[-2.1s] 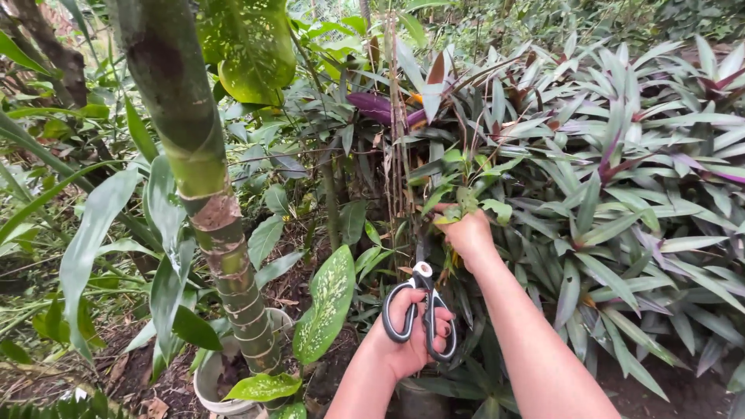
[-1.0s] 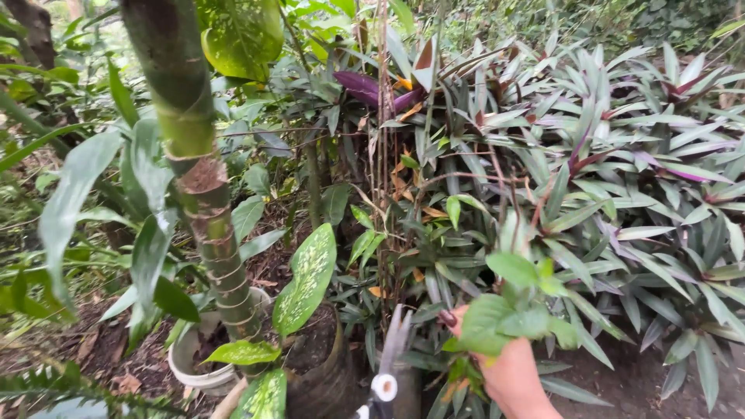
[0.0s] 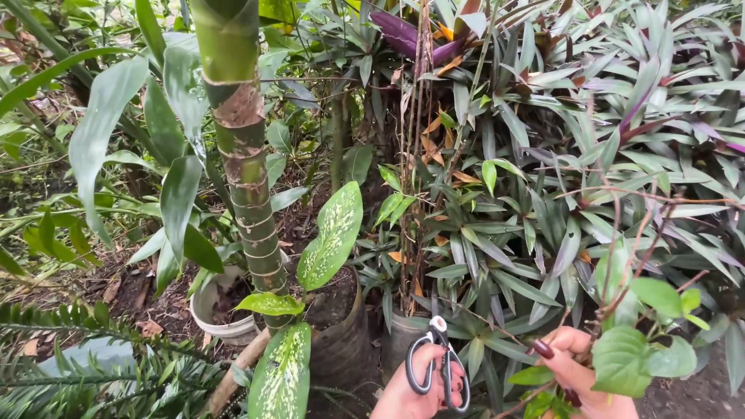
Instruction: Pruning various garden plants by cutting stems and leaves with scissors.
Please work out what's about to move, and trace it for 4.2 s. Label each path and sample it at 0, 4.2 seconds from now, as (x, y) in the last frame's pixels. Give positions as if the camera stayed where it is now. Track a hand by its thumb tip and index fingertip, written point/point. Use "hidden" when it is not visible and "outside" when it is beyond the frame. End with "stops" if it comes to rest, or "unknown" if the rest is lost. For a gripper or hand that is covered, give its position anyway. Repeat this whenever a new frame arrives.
black and white scissors: (438, 331) outside
vine cutting with green leaves: (629, 332) outside
left hand: (444, 348)/(456, 369) outside
right hand: (544, 350)/(543, 356) outside

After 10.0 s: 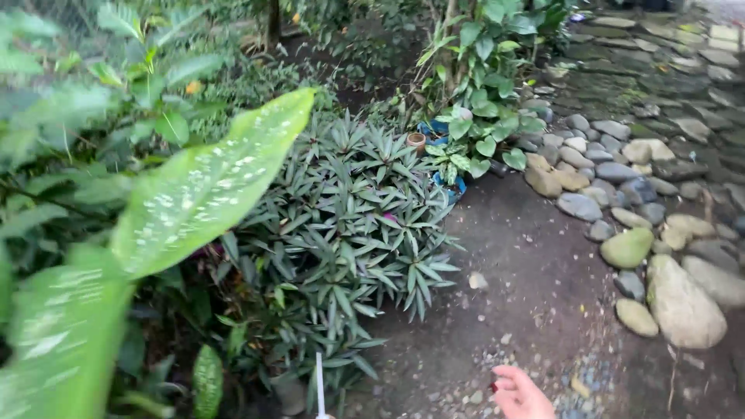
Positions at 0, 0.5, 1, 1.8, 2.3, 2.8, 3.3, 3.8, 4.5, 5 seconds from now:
black and white scissors: hidden hidden (307, 349) (316, 320) (317, 325) (279, 380) (268, 367) (261, 368) (332, 319) (341, 278)
bunch of purple-green leaf cuttings: hidden hidden hidden (347, 307) (345, 314) (365, 303) (358, 290) (364, 285) (388, 246) (349, 242)
right hand: (498, 386)/(495, 374) (400, 337)/(394, 331) (326, 318)/(335, 308) (345, 301)/(336, 299) (342, 307)/(338, 308) (351, 300)/(356, 300) (350, 293)/(348, 291) (360, 290)/(355, 287) (386, 248)/(380, 247) (352, 246)/(350, 245)

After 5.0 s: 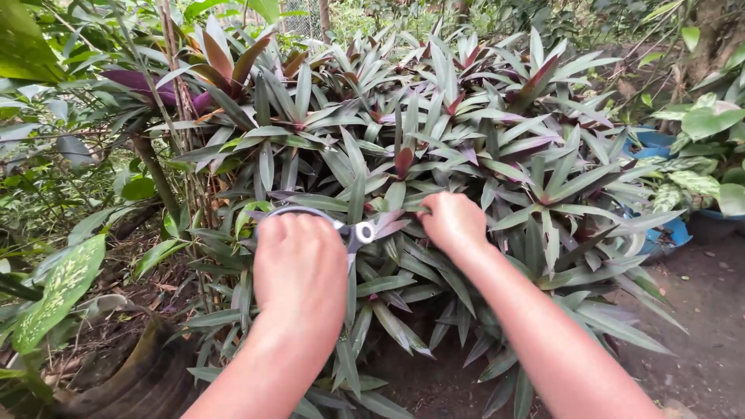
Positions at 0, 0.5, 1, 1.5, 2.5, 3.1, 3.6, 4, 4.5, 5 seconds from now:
black and white scissors: (361, 233) (381, 210) (393, 207) (377, 221) (380, 375) (376, 361) (405, 364) (503, 216) (522, 211) (485, 193)
bunch of purple-green leaf cuttings: (424, 209) (444, 195) (452, 189) (478, 193) (421, 321) (398, 313) (585, 260) (546, 239) (564, 240) (551, 235)
left hand: (318, 248)/(313, 241) (351, 218)/(349, 219) (365, 218)/(361, 219) (332, 246)/(331, 246) outside (383, 415)/outside outside/(359, 412) (449, 206)/(451, 201) (484, 200)/(488, 178) (438, 173)/(443, 157)
right hand: (425, 216)/(424, 218) (440, 208)/(438, 210) (438, 197)/(439, 199) (457, 199)/(453, 190) (426, 335)/(414, 317) (403, 322)/(415, 316) (567, 238)/(552, 266) (532, 239)/(540, 253) (549, 229)/(555, 243) (528, 227)/(530, 237)

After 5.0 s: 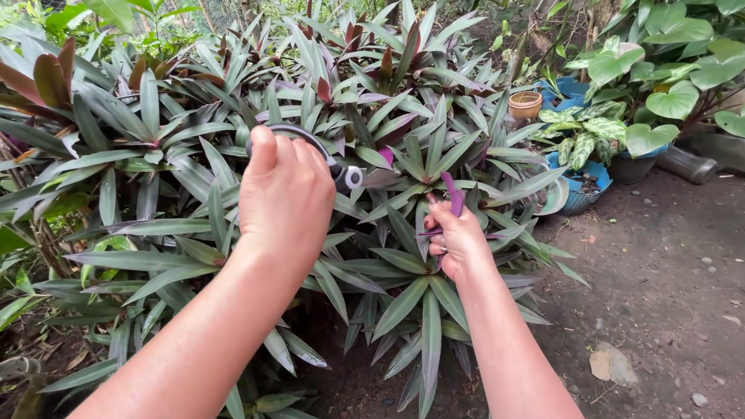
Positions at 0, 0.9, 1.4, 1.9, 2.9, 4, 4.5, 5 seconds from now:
black and white scissors: (350, 178) (387, 192) (387, 197) (331, 200) (360, 202) (417, 230) (423, 235) (175, 185)
bunch of purple-green leaf cuttings: (451, 205) (464, 219) (457, 219) (536, 195) (607, 211) (470, 173) (481, 169) (401, 116)
left hand: (292, 165)/(295, 147) (343, 175)/(350, 150) (337, 190)/(336, 178) (260, 215)/(267, 215) (360, 266)/(370, 275) (412, 271)/(419, 290) (417, 282)/(419, 301) (194, 248)/(205, 272)
right hand: (427, 201)/(432, 211) (437, 216)/(441, 222) (433, 221)/(436, 225) (521, 175)/(529, 200) (580, 210)/(576, 195) (461, 186)/(469, 191) (464, 169)/(473, 175) (379, 119)/(378, 117)

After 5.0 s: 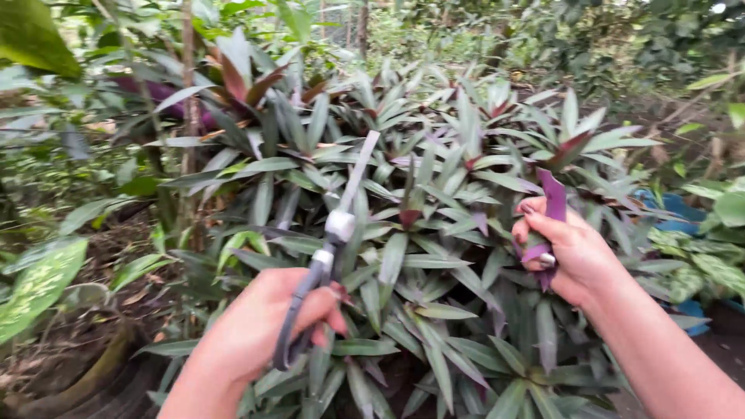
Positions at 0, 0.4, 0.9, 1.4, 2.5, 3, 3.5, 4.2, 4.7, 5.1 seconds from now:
black and white scissors: (338, 229) (191, 255) (198, 169) (215, 140) (193, 283) (223, 268) (210, 235) (254, 172) (261, 185) (291, 172)
bunch of purple-green leaf cuttings: (549, 221) (359, 142) (259, 133) (283, 133) (385, 162) (411, 190) (271, 162) (323, 139) (392, 121) (528, 143)
left hand: (335, 296)/(337, 323) (167, 313)/(150, 330) (157, 199)/(162, 199) (191, 156)/(188, 154) (176, 340)/(177, 348) (200, 315)/(179, 329) (188, 287)/(154, 281) (199, 189)/(202, 190) (207, 228)/(209, 238) (246, 217)/(235, 220)
right hand: (525, 216)/(522, 212) (340, 154)/(334, 155) (257, 144)/(273, 148) (289, 140)/(292, 148) (369, 157)/(366, 156) (394, 171)/(379, 176) (285, 168)/(273, 155) (330, 144)/(330, 149) (390, 105)/(381, 115) (514, 129)/(517, 128)

